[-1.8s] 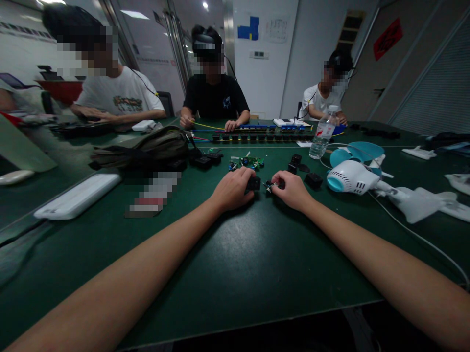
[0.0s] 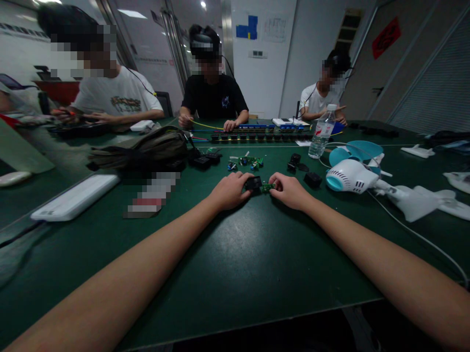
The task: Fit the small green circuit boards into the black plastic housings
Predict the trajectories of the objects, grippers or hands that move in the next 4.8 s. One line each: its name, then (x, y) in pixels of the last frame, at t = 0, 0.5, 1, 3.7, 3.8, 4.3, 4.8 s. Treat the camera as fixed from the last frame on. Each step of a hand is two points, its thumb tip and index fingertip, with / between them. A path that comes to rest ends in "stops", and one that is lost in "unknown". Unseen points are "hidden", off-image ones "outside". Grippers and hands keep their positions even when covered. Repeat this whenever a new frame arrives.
small green circuit board: (267, 188) (263, 188) (263, 193) (255, 191) (261, 193) (266, 188) (271, 185)
left hand: (250, 191)/(254, 179) (248, 186)/(240, 180) (251, 183)/(247, 181) (257, 198)/(254, 194) (256, 198)/(255, 193) (258, 195)/(258, 185) (246, 187)/(244, 176)
right hand: (272, 192)/(269, 187) (267, 189)/(267, 190) (266, 195)/(267, 195) (269, 215)/(269, 208) (266, 194)/(262, 189) (262, 197)/(259, 186) (269, 191)/(264, 182)

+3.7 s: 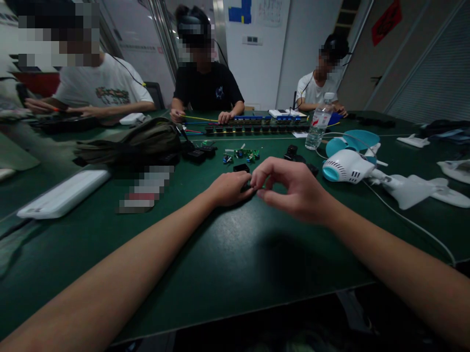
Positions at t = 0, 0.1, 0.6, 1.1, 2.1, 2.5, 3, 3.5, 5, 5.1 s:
black plastic housing: (241, 168) (241, 168) (241, 168) (242, 170) (245, 172) (245, 175) stops
small green circuit board: (251, 184) (256, 184) (261, 181) (267, 177) (265, 178) (265, 178) stops
left hand: (253, 190)/(250, 186) (252, 191)/(251, 185) (254, 187)/(254, 178) (241, 179)/(240, 168) (244, 181)/(245, 169) (244, 183)/(249, 172) (244, 184)/(250, 172) (244, 185)/(250, 173) (244, 185)/(246, 172) (243, 185)/(245, 173)
right hand: (263, 205)/(263, 198) (262, 186)/(257, 180) (258, 189)/(255, 179) (265, 183)/(260, 175) (267, 183)/(259, 175) (267, 183)/(260, 174) (270, 184)/(261, 176) (269, 183)/(260, 177) (268, 184)/(266, 180) (268, 183)/(266, 180)

